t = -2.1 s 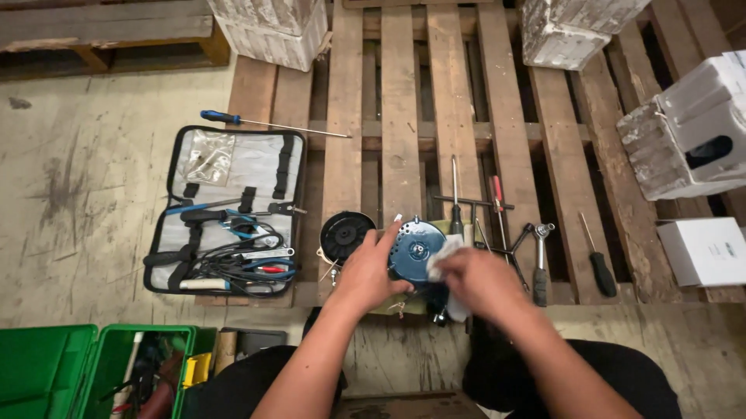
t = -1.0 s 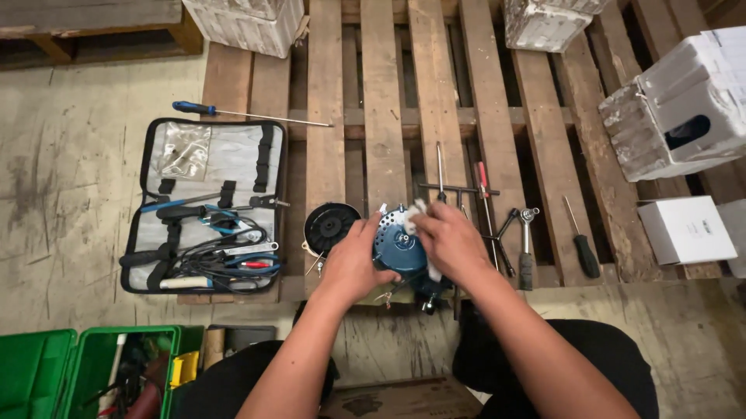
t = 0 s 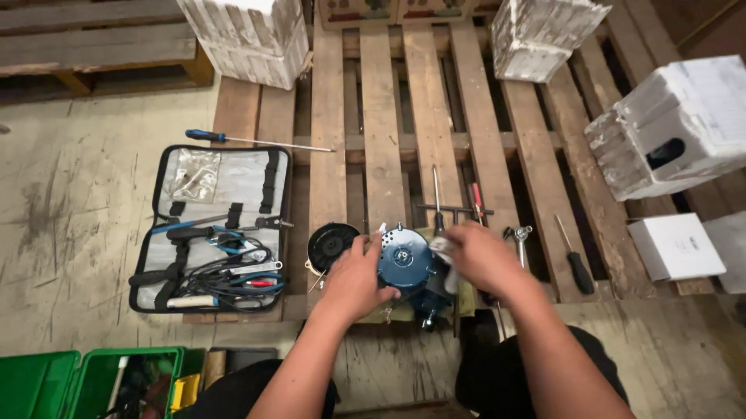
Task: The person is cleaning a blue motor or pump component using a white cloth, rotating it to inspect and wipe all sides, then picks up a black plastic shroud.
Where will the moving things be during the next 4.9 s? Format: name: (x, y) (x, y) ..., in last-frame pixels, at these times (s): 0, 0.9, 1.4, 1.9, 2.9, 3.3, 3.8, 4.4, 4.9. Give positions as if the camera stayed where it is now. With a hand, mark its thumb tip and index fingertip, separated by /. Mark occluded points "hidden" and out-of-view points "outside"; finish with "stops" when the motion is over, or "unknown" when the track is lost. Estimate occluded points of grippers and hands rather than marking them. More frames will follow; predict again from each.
white cloth: (444, 254) (443, 266) (422, 273) (427, 261) (400, 240) (403, 231) (415, 238) (426, 252) (423, 253)
blue pump motor: (406, 263) (403, 271) (403, 271) (403, 271) (400, 265) (389, 262) (403, 264) stops
left hand: (397, 296)/(378, 236) (388, 303)/(365, 254) (421, 309)/(410, 256) (399, 268)/(402, 244) (391, 291)/(378, 240) (384, 290)/(357, 249) (390, 290)/(367, 263) stops
right hand: (452, 253)/(446, 248) (444, 252)/(439, 238) (416, 256)/(412, 241) (436, 239)/(432, 222) (403, 252)/(400, 237) (384, 261)/(383, 245) (419, 245)/(415, 244) (420, 258)/(424, 251) (417, 258)/(424, 252)

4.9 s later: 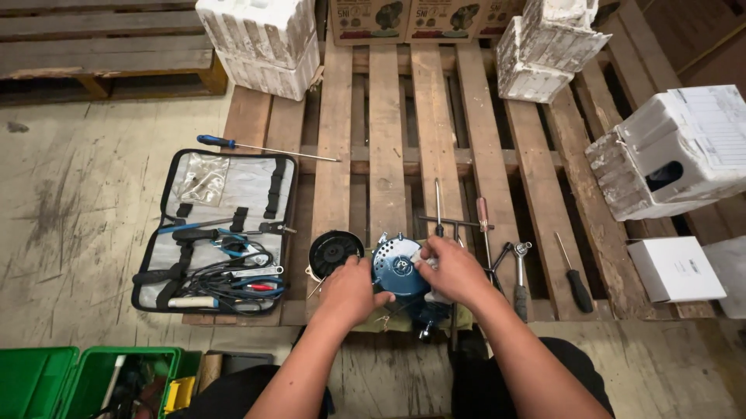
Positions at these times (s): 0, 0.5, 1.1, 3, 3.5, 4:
white cloth: (422, 262) (408, 275) (398, 272) (393, 264) (397, 268) (403, 266)
right hand: (416, 267)/(423, 261) (404, 282)/(409, 283) (401, 293)/(396, 277) (390, 289)/(392, 260) (391, 294)/(392, 269) (402, 290)/(397, 265)

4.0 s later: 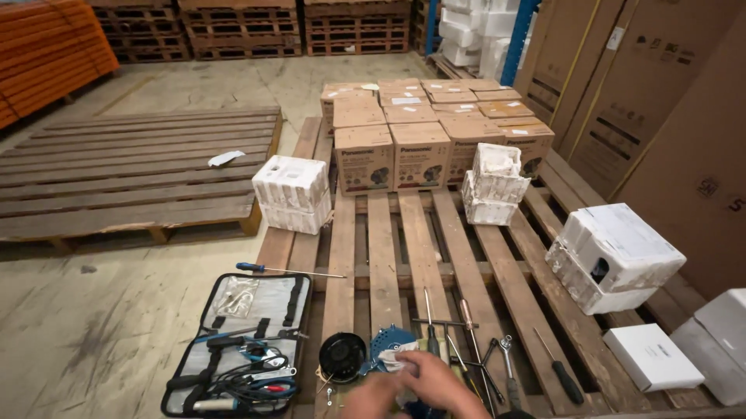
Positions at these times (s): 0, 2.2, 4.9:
left hand: (402, 415)/(409, 373) (414, 399)/(390, 361) (396, 359)/(388, 356)
right hand: (399, 375)/(394, 355) (450, 357)/(452, 322) (408, 341)/(406, 340)

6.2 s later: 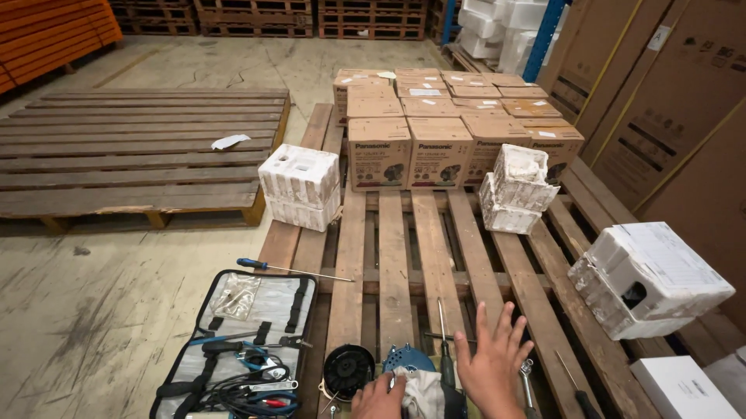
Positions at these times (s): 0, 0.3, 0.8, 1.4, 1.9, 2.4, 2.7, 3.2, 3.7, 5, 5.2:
white cloth: (422, 392) (422, 392) (422, 392) (422, 392) (413, 394) (403, 384) (422, 401) (422, 401) (419, 394) (420, 374) (415, 372)
left hand: (419, 411)/(404, 376) (422, 414)/(402, 374) (427, 418)/(401, 372) (387, 355)/(363, 323) (412, 405)/(390, 362) (393, 414)/(389, 382) (406, 370)/(373, 333) (400, 380)/(384, 361) (396, 410)/(382, 378) (388, 400)/(385, 402) (387, 400)/(384, 404)
right hand: (458, 331)/(484, 301) (456, 332)/(480, 300) (451, 335)/(473, 300) (482, 342)/(487, 305) (418, 380)/(418, 383) (407, 417)/(402, 392) (474, 336)/(464, 316) (473, 343)/(462, 345) (427, 388)/(421, 377) (426, 392)/(431, 398) (428, 399)/(436, 398)

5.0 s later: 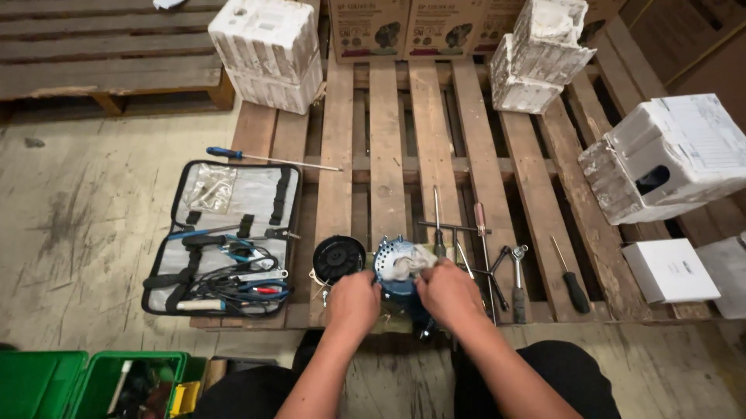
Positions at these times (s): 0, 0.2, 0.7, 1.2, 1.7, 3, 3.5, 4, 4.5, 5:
white cloth: (410, 264) (405, 262) (411, 274) (406, 284) (379, 256) (435, 276) (432, 290) (419, 258) (383, 245) (382, 249)
left hand: (377, 287)/(374, 288) (376, 287)/(373, 290) (376, 287)/(373, 290) (377, 288)/(374, 287) (376, 287)/(374, 287) (376, 285)/(371, 284) (371, 290)/(370, 288) (372, 302)/(374, 284) (379, 294)/(376, 283) (381, 292)/(375, 284)
right hand: (416, 279)/(421, 283) (417, 285)/(425, 284) (419, 286)/(417, 284) (421, 286)/(412, 276) (385, 273)/(382, 267) (441, 277)/(433, 262) (438, 288)/(432, 280) (424, 271)/(415, 260) (395, 264)/(393, 255) (395, 270)/(391, 273)

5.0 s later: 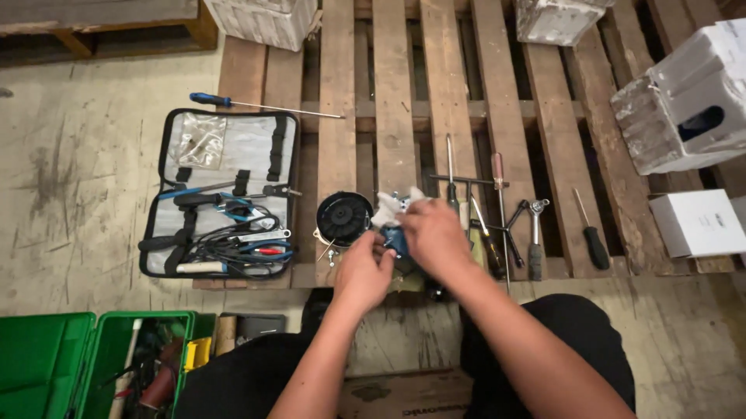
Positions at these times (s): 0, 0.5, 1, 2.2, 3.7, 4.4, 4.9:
white cloth: (393, 208) (395, 203) (393, 224) (419, 205) (417, 200) (409, 232) (401, 218)
blue pump motor: (400, 236) (415, 229) (414, 227) (415, 232) (406, 231) (410, 228) (412, 218)
left hand: (392, 254)/(385, 245) (392, 255)/(386, 245) (394, 252)/(385, 246) (401, 240)/(381, 235) (419, 263)/(386, 203) (396, 272)/(374, 212) (361, 330)/(354, 279)
right hand: (406, 230)/(402, 232) (397, 236)/(397, 229) (410, 231)/(397, 216) (422, 209)/(420, 208) (431, 221)/(410, 212) (407, 257)/(402, 251) (408, 242)/(399, 239)

